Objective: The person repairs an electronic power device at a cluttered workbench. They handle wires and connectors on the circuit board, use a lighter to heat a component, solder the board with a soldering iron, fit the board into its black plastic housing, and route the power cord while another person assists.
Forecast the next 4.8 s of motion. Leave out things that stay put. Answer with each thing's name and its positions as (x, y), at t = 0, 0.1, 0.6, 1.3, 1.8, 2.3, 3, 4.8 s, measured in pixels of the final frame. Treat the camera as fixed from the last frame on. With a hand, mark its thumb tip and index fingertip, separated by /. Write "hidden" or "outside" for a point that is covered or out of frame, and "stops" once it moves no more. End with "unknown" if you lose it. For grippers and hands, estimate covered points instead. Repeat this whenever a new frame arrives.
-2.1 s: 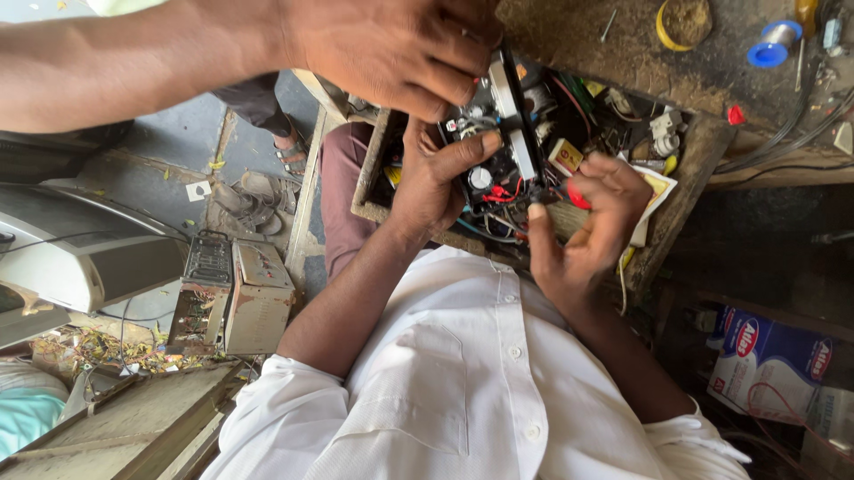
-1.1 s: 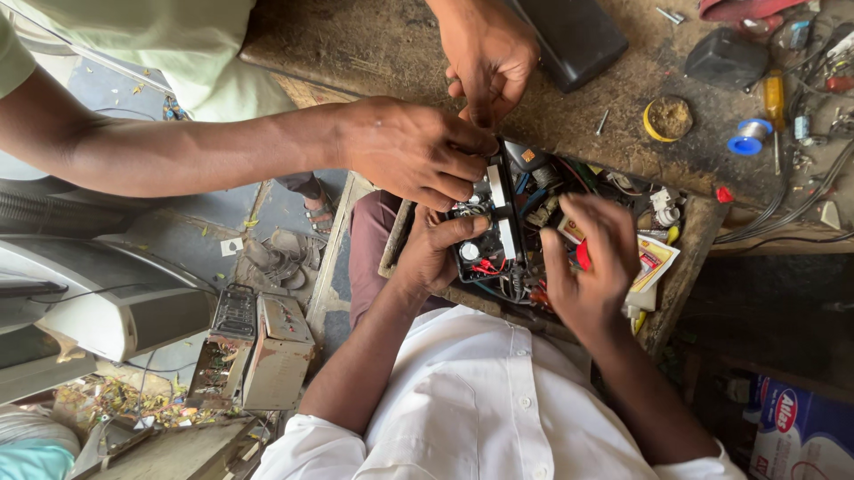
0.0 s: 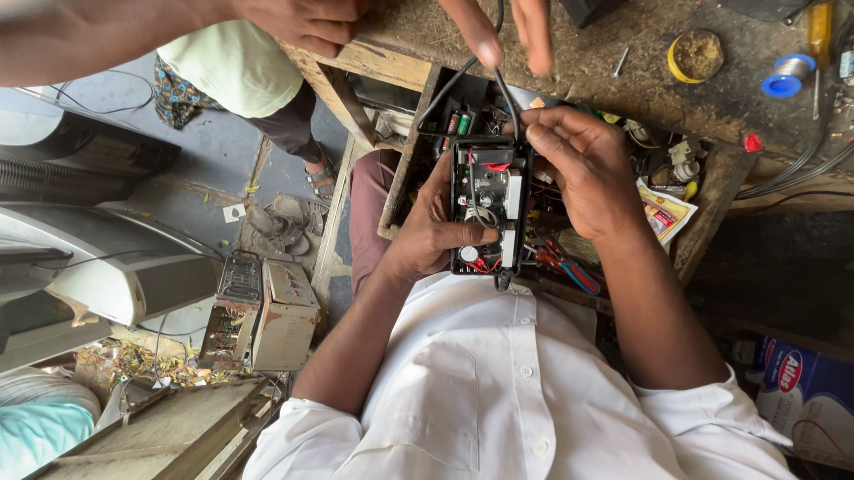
open black power device with circuit board: (487, 209) (487, 209) (487, 208) (489, 197) (488, 199) (525, 157) (487, 159) (492, 178)
black power cord: (504, 88) (498, 73) (495, 63) (497, 54) (496, 38) outside outside hidden
left hand: (490, 241)/(486, 150) (490, 239)/(485, 149) (491, 239)/(486, 152) (497, 221)/(481, 143) (497, 214)/(480, 143) (539, 159)/(509, 117) (496, 171)/(478, 125) (499, 190)/(477, 132)
right hand: (534, 135)/(522, 122) (530, 133)/(519, 121) (523, 130)/(512, 131) (546, 141)/(526, 122) (613, 25)/outside (520, 240)/(579, 121) (544, 90)/(557, 65) unknown

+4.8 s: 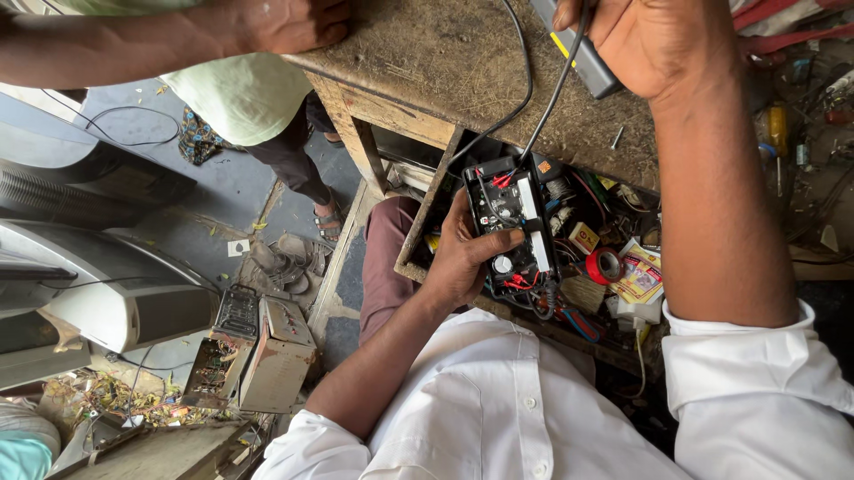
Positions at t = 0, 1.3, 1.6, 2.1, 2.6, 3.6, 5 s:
open black power device with circuit board: (511, 227) (513, 233) (514, 236) (518, 235) (525, 241) (527, 249) (526, 252)
black power cord: hidden (561, 86) (542, 92) (529, 120) (549, 114) (558, 143) (563, 138)
left hand: (518, 238)/(499, 186) (520, 240)/(500, 188) (523, 244)/(500, 185) (527, 247)/(507, 192) (534, 247)/(514, 194) (536, 256)/(517, 205) (536, 258)/(517, 206)

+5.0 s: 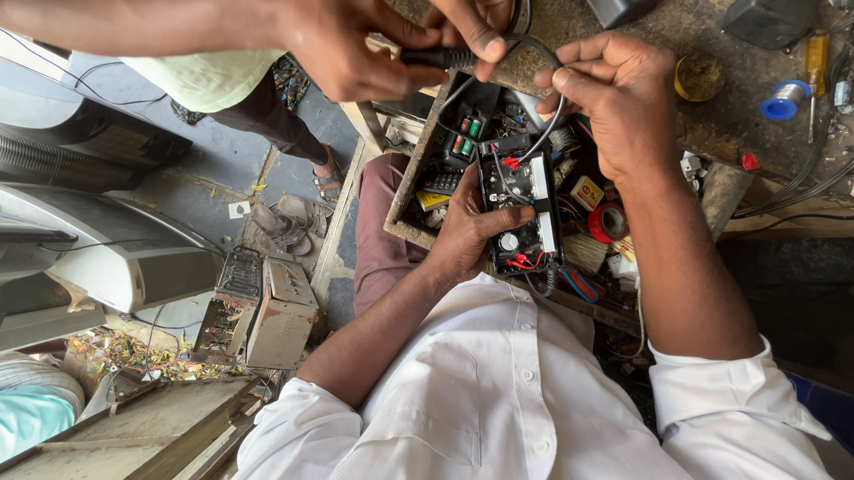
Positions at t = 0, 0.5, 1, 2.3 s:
open black power device with circuit board: (518, 208) (519, 208) (518, 210) (535, 3)
black power cord: (559, 77) (561, 68) (558, 94) outside
left hand: (527, 214)/(510, 157) (529, 215)/(513, 160) (527, 215)/(510, 164) (569, 1)/outside
right hand: (558, 73)/(557, 58) (566, 74)/(563, 58) (554, 71)/(566, 34) outside

